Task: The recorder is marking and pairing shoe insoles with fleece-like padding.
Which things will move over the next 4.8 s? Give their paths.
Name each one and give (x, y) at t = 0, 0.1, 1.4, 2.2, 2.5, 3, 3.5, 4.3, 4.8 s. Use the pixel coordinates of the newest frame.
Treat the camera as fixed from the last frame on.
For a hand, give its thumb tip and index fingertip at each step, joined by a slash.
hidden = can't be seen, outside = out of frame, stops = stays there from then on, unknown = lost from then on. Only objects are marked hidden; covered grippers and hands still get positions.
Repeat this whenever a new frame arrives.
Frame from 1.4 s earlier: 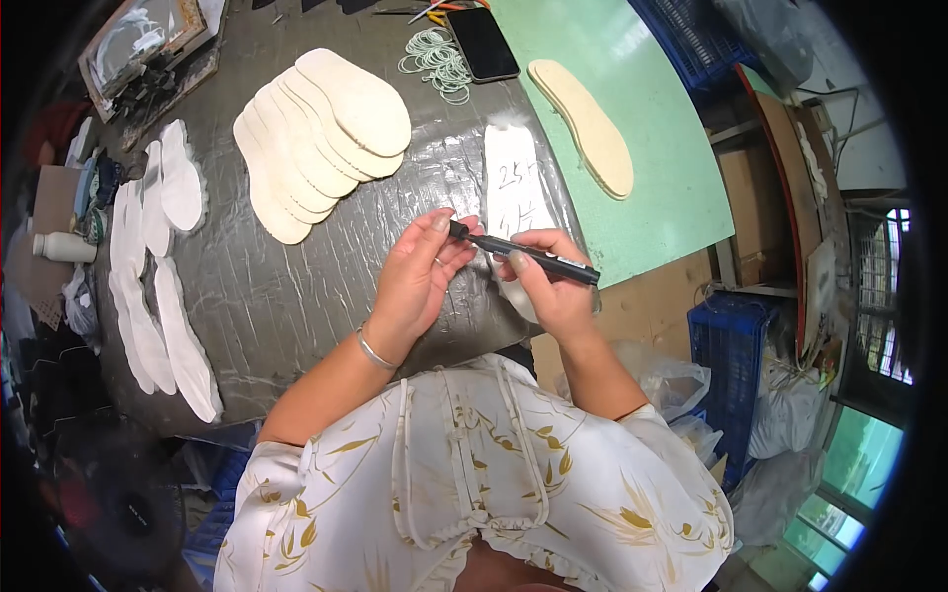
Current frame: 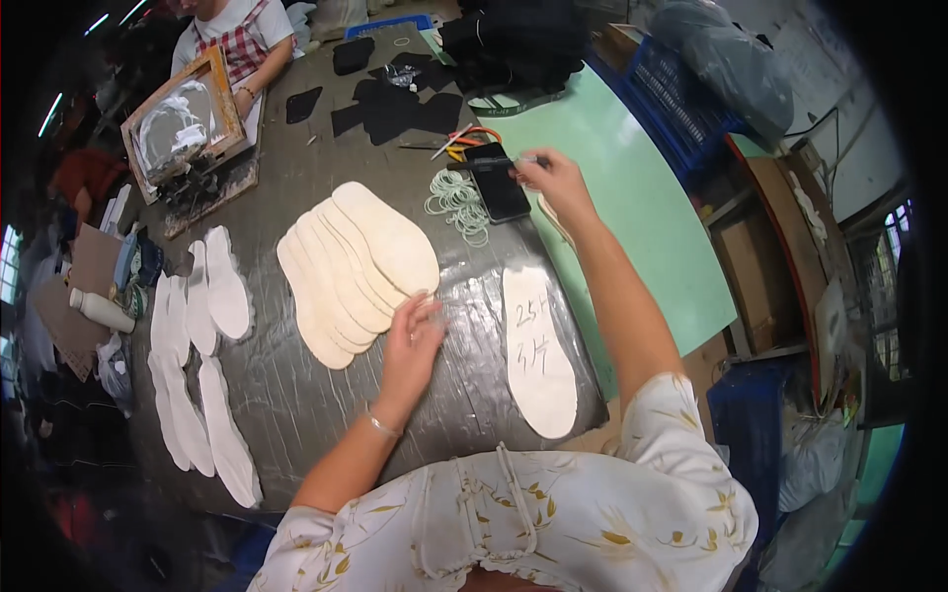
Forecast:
black marker pen: (501, 163) (473, 140) stops
white fleece padding with handwritten numbers: (536, 352) (536, 352) (536, 352) (531, 355) (531, 354) (517, 348) stops
small stack of cream insoles: (550, 212) (550, 212) (550, 212) (550, 212) (550, 212) (576, 235) (599, 235) (607, 199) (626, 288)
left hand: (426, 315)/(415, 290) (432, 356)/(420, 328) (472, 356)/(467, 337) (490, 284)/(499, 281) (499, 282)/(504, 288) (462, 271)/(467, 271) (447, 341)/(432, 325) (453, 351)/(438, 327) (468, 357)/(454, 331)
right hand: (514, 178)/(512, 175) (495, 135)/(496, 136) (562, 322)/(565, 303) (511, 282)/(506, 248) (505, 260)/(507, 261) (595, 265)/(618, 245) (625, 230)/(621, 236) (629, 201)/(617, 191) (644, 276)/(642, 264)

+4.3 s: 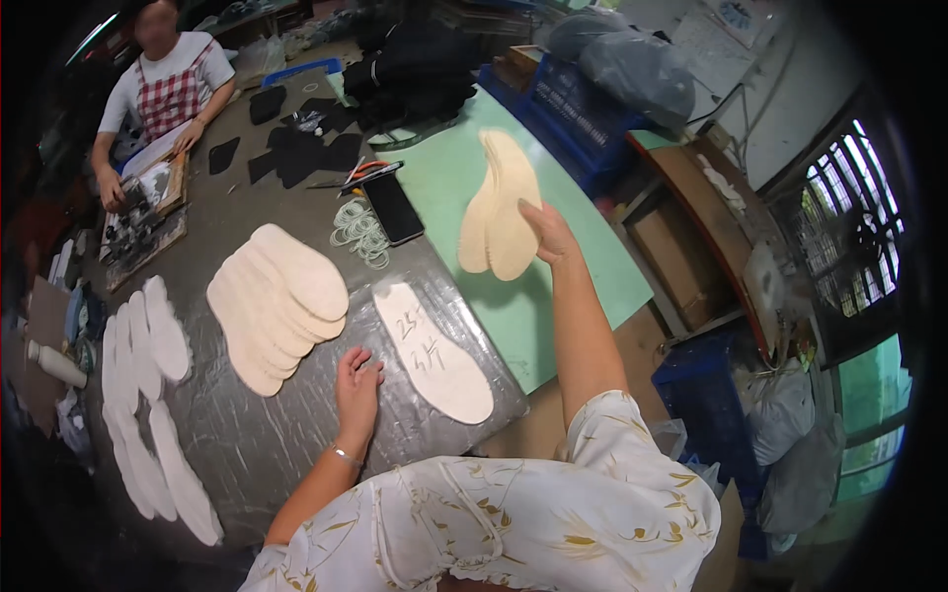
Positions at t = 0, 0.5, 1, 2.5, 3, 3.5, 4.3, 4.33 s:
white fleece padding with handwritten numbers: (431, 354) (431, 354) (431, 354) (431, 354) (431, 354) (440, 327) (512, 246) (511, 238)
small stack of cream insoles: (501, 207) (533, 287) (508, 268) (521, 282) (505, 299) stops
left hand: (376, 367)/(361, 347) (391, 371)/(376, 350) (386, 375)/(372, 357) (397, 382)/(384, 361) (404, 377)/(395, 364) (419, 361)/(409, 343) (427, 380)/(416, 357) (427, 381)/(416, 357)
right hand: (522, 206)/(512, 199) (551, 274)/(550, 264) (493, 304)/(536, 255) (506, 286)/(535, 257) (492, 343)/(493, 330) (496, 321)/(493, 313) (543, 233)/(530, 215) (542, 222)/(528, 204)

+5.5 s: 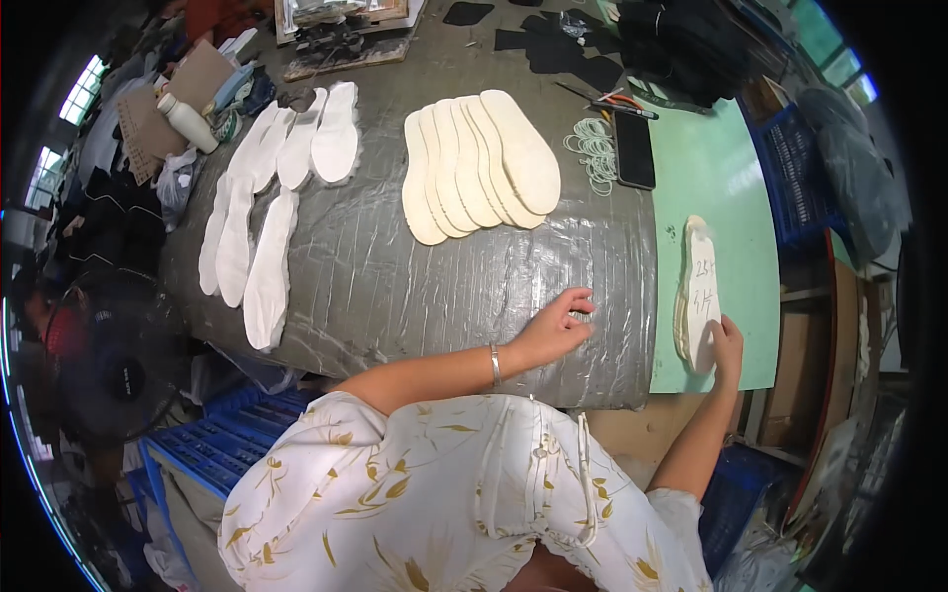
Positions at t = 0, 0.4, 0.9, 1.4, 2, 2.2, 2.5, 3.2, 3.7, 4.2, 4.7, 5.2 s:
white fleece padding with handwritten numbers: (702, 296) (689, 297) (693, 283) (703, 310) (670, 325) (650, 316) (598, 296) (484, 243) (493, 235) (581, 249) (547, 290) (512, 316)
small stack of cream insoles: (684, 303) (684, 303) (691, 290) (713, 306) (681, 313) (663, 293) (606, 253) (434, 210) (531, 231) (630, 260) (608, 268) (571, 293)
pale green rubber band: hidden hidden hidden hidden hidden hidden hidden hidden hidden hidden (663, 278) (620, 316)
left hand: (588, 332)/(589, 296) (587, 315)/(588, 281) (666, 285)/(647, 257) (689, 318)/(690, 299) (655, 310)/(665, 307) (643, 312)/(650, 299) (573, 303)/(594, 275) (455, 273)/(469, 228) (467, 267)/(478, 219) (536, 261)/(577, 215) (481, 276)/(543, 258) (457, 286)/(514, 280)
right hand: (715, 325)/(714, 318) (693, 312)/(694, 316) (696, 304)/(681, 296) (706, 330)/(693, 312) (675, 336)/(683, 295) (658, 333)/(670, 285) (660, 263)/(651, 253) (593, 169)/(597, 169) (630, 142)/(628, 148) (585, 247)/(575, 238) (689, 268)/(693, 293) (640, 297)/(625, 271)

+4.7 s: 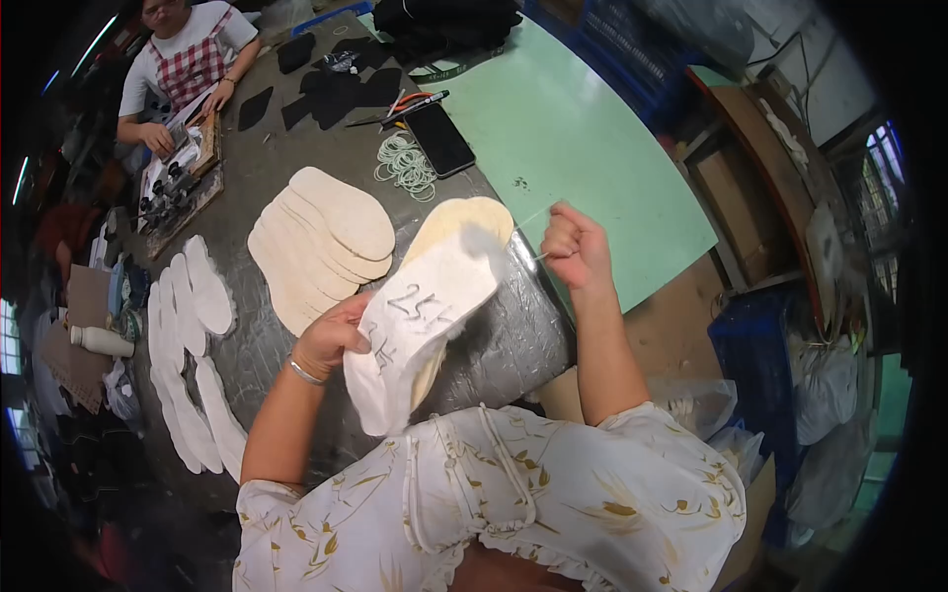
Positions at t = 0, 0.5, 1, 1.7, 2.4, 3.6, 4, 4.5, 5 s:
white fleece padding with handwritten numbers: (415, 326) (401, 365) (418, 341) (454, 297) (580, 227) (568, 149) stops
small stack of cream insoles: (441, 281) (430, 319) (435, 315) (447, 267) (544, 214) (543, 165) stops
pale green rubber band: (530, 237) (510, 297) (456, 324) (457, 268) (567, 205) hidden hidden hidden hidden
plain white fleece padding: (218, 414) (218, 414) (218, 414) (218, 414) (218, 414) (247, 416) (319, 379) (322, 378) (361, 384)
left hand: (355, 348)/(405, 296) (348, 364)/(395, 327) (390, 335)/(425, 301) (419, 311)/(431, 244) (472, 273)/(481, 258) (272, 458)/(268, 455) (391, 398)/(394, 386) (252, 410)/(246, 402) (275, 408)/(265, 398)
right hand: (550, 211)/(569, 230) (517, 269)/(490, 255) (489, 371)/(447, 311) (498, 288)/(494, 292) (599, 206)/(579, 196) (471, 273)/(467, 266) (417, 380)/(401, 365) (398, 327)/(406, 333) (450, 308)/(454, 304)

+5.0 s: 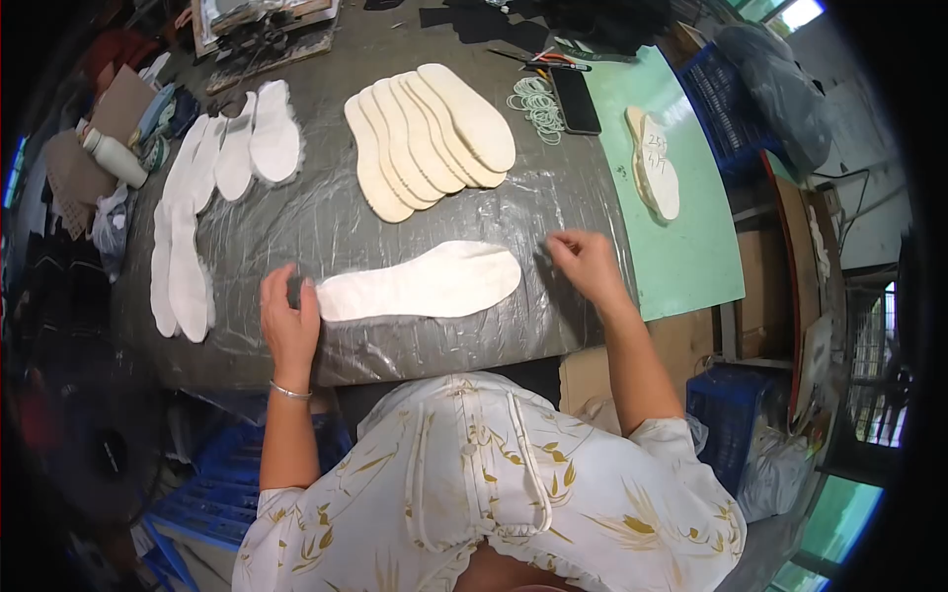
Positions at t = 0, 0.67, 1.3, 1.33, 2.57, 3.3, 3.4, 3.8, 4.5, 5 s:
single cream insole: (471, 115) (469, 116) (481, 69) (481, 63) (487, 103) (421, 274) (417, 269) (421, 200) (414, 292) (414, 293)
left hand: (308, 283)/(299, 269) (465, 197)/(472, 181) (475, 192)/(467, 188) (476, 192)/(467, 188) (325, 172)/(323, 162) (278, 290)/(269, 273) (277, 282)/(262, 263) (273, 214)/(261, 202) (286, 312)/(276, 294) (285, 305)/(276, 289)
right hand: (544, 245)/(544, 244) (503, 181)/(513, 168) (531, 48)/(538, 50) (530, 37)/(537, 40) (662, 71)/(645, 63) (542, 254)/(540, 264) (538, 251)/(535, 260) (561, 186)/(566, 204) (524, 268)/(522, 275) (513, 274)/(512, 284)

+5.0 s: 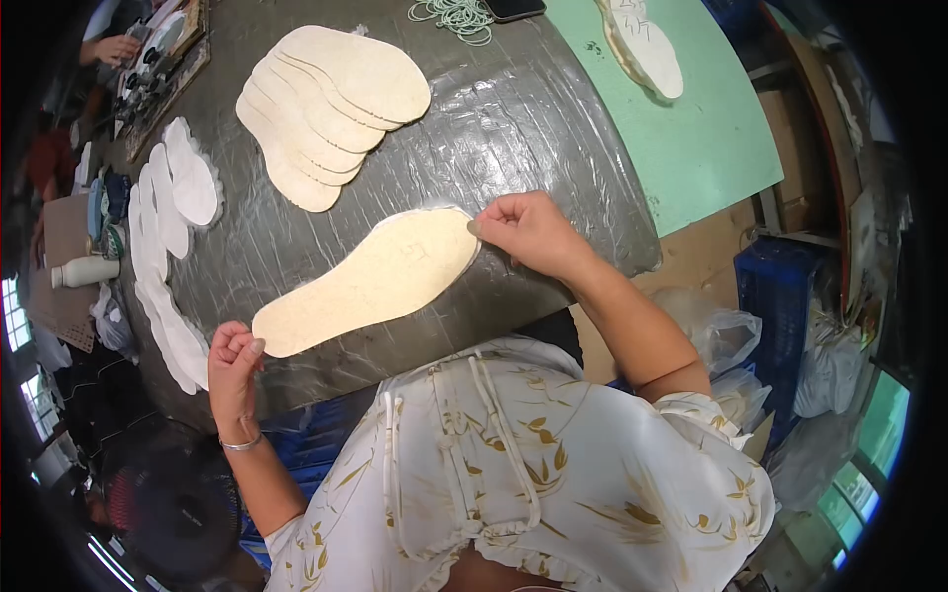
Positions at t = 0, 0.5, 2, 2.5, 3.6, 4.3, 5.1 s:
plain white fleece padding: (366, 329) (366, 329) (366, 329) (366, 329) (309, 323) (308, 307) (295, 311)
single cream insole: (370, 283) (372, 279) (372, 276) (350, 287) (334, 297) (365, 295) (336, 323)
left hand: (257, 342)/(245, 329) (259, 336)/(248, 324) (272, 317)/(265, 309) (284, 312)/(278, 301) (295, 315)/(293, 310) (275, 293)/(273, 291) (251, 284)/(251, 284)
right hand: (473, 227)/(480, 235) (478, 228)/(483, 239) (493, 215)/(506, 219) (352, 322)/(299, 276) (328, 319)/(283, 256) (383, 307)/(362, 211) (381, 342)/(318, 254)

